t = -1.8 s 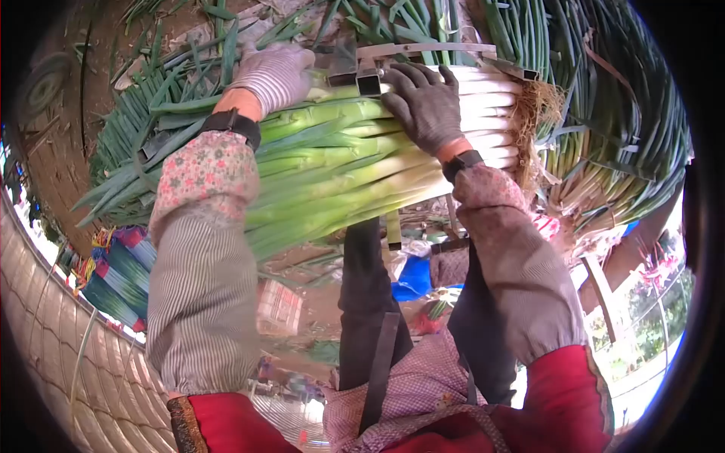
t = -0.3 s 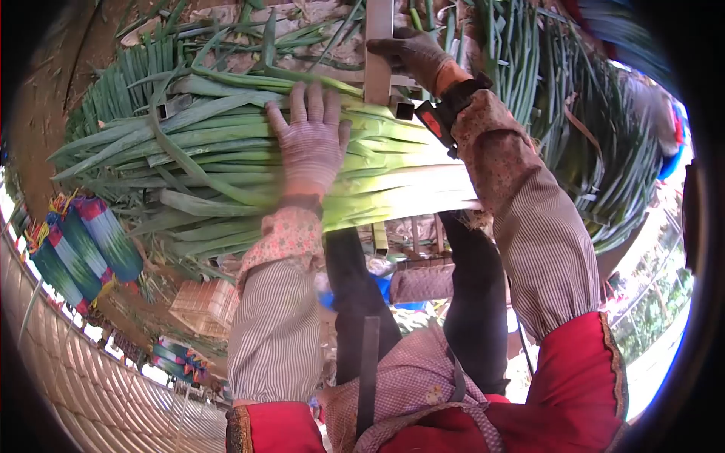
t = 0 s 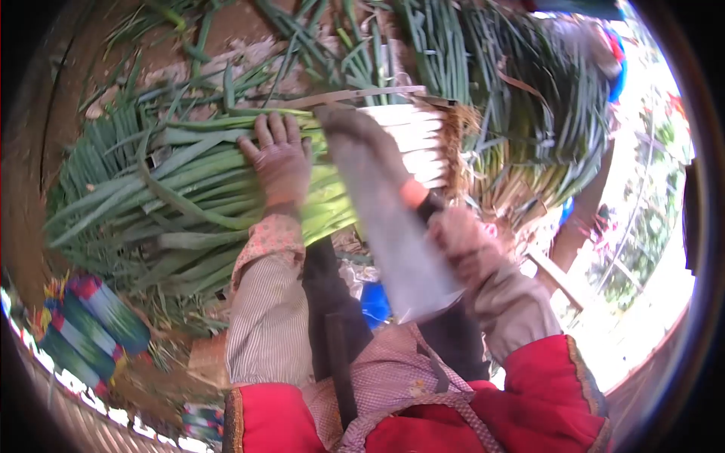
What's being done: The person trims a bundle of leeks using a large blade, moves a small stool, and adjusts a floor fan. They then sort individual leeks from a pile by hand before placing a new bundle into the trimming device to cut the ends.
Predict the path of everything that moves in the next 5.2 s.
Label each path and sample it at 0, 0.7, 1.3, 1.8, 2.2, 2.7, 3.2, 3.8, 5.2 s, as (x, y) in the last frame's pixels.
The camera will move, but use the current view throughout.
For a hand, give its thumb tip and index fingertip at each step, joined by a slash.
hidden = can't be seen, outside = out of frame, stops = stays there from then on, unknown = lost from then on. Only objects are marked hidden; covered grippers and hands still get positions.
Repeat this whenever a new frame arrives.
long metal blade bar: (383, 210) (334, 185) (320, 181) (309, 184) (304, 180) (297, 169) (321, 181) (318, 177) (310, 28)
left hand: (303, 138)/(288, 115) (305, 140)/(291, 119) (305, 146)/(290, 121) (365, 179)/(368, 159) (380, 171)/(380, 148) (364, 179)/(378, 155) (365, 179)/(378, 157) (359, 169)/(372, 149) (311, 62)/(305, 60)
right hand: (335, 143)/(331, 124) (355, 257)/(356, 255) (363, 250)/(361, 247) (357, 242)/(349, 239) (350, 240)/(347, 236) (342, 237)/(342, 232) (356, 239)/(355, 233) (340, 230)/(346, 232) (419, 279)/(420, 271)

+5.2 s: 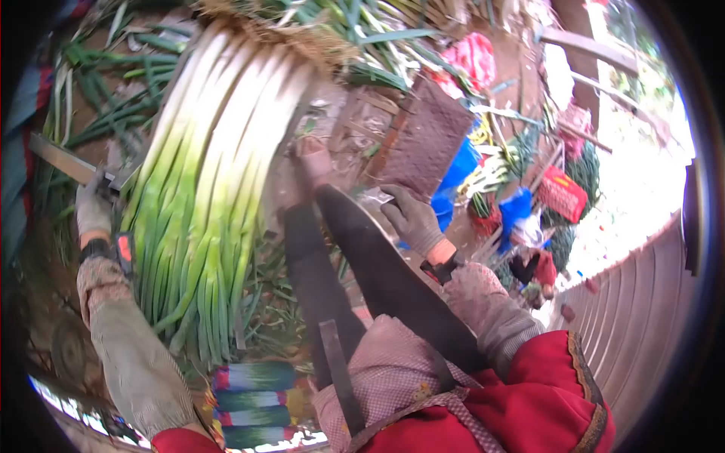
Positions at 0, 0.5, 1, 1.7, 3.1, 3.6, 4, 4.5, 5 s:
long metal blade bar: (70, 163) (105, 184) hidden hidden hidden hidden hidden hidden hidden
small brown padded stool: (424, 138) (424, 138) (424, 145) (429, 153) hidden hidden hidden hidden hidden
left hand: (98, 168)/(100, 164) (107, 181)/(113, 173) (148, 335)/(140, 330) (304, 318)/(296, 314) (480, 121)/(468, 125) (554, 48)/(551, 52) (553, 44)/(552, 49) (552, 41)/(549, 45) (612, 52)/(610, 47)
right hand: (384, 205)/(384, 188) (434, 193)/(448, 189) (432, 192)/(433, 190) (462, 188)/(461, 182) (572, 100)/(563, 95) (569, 145)/(560, 144) (577, 124)/(568, 123) (597, 111)/(590, 110) (593, 124)/(586, 122)

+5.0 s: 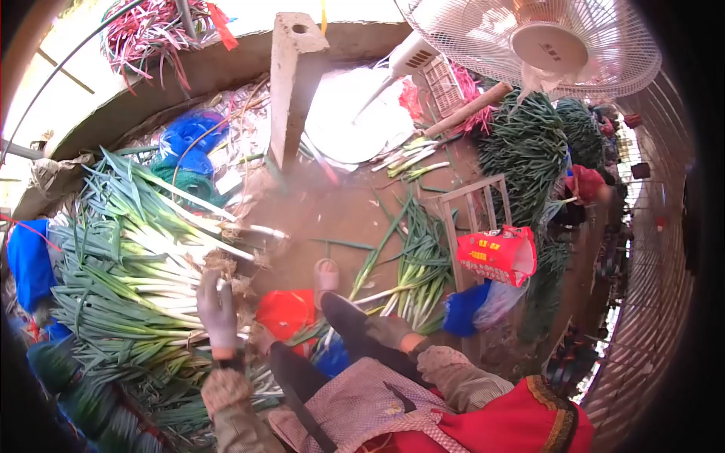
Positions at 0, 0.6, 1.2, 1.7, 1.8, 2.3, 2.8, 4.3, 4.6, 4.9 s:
left hand: (224, 285)/(218, 273) (325, 60)/(315, 36) (322, 50)/(320, 38) (315, 42)/(312, 30) (314, 39)/(309, 27) (321, 45)/(316, 36) (317, 43)/(315, 34) (310, 38)/(306, 28) stops
right hand: (369, 332)/(369, 322) (398, 257)/(395, 249) (430, 72)/(437, 71) (431, 56)/(427, 45) (431, 57)/(427, 47) (425, 53)/(423, 45) (425, 53)/(423, 45) (419, 59)/(423, 47) stops

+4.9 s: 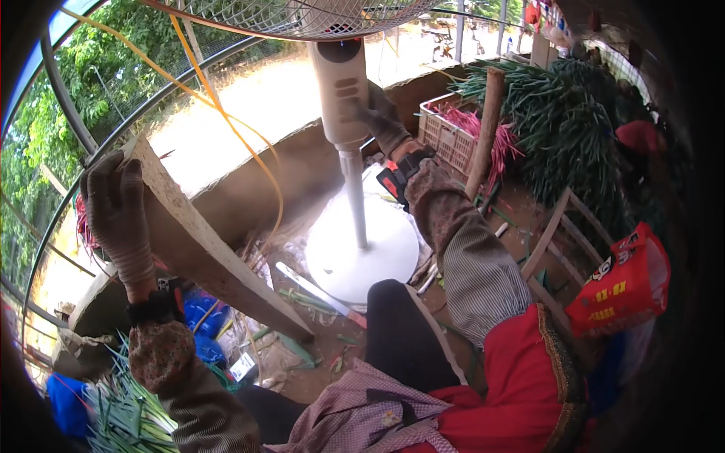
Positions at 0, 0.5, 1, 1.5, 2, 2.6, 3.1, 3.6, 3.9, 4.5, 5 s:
right hand: (342, 105)/(342, 85) (343, 107)/(343, 85) (343, 97)/(344, 80) (342, 96)/(342, 79) (342, 96)/(342, 83) (343, 96)/(343, 82) (343, 97)/(342, 82) (372, 112)/(394, 96) (297, 164)/(300, 136) (142, 170)/(140, 153) (126, 187)/(126, 180)

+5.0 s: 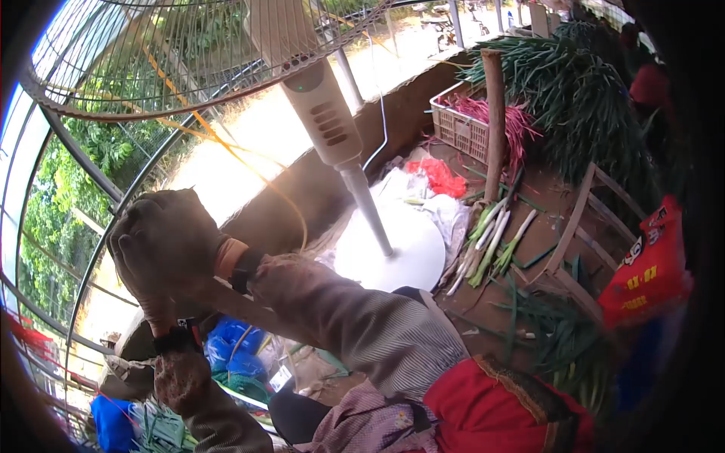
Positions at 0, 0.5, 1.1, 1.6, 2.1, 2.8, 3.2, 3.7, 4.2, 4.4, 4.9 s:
left hand: (127, 235)/(127, 215) (128, 239)/(122, 227) (116, 244)/(115, 228) (127, 240)/(121, 229) (140, 235)/(137, 231) (134, 244)/(128, 231) (143, 262)/(121, 236) (261, 349)/(248, 334) (281, 375)/(269, 365) (277, 393)/(258, 381) (277, 414)/(273, 408)
right hand: (140, 245)/(140, 239) (143, 238)/(152, 236) (143, 231)/(154, 230) (144, 236)/(150, 234) (132, 257)/(129, 236) (138, 242)/(134, 219) (141, 241)/(139, 211) (140, 244)/(139, 216) (210, 199)/(216, 182) (254, 179)/(260, 167) (283, 166)/(290, 160)

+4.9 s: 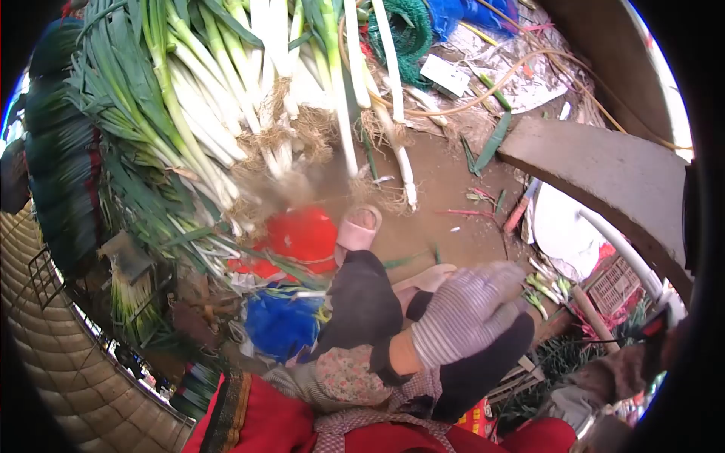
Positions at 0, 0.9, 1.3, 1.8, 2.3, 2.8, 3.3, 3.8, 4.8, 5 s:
bunch of three leeks: (383, 57) (358, 39) (368, 97) (337, 89) (311, 221) (166, 321) (156, 305) (91, 330) (133, 335) (130, 342)
left hand: (519, 303)/(520, 270) (377, 277)/(376, 263) (379, 279)/(381, 270) (331, 263)/(336, 256) (368, 320)/(387, 275) (258, 436)/(277, 365) (206, 361)/(215, 337) (94, 399)/(103, 361) (116, 311)/(118, 302) (137, 325)/(143, 316)

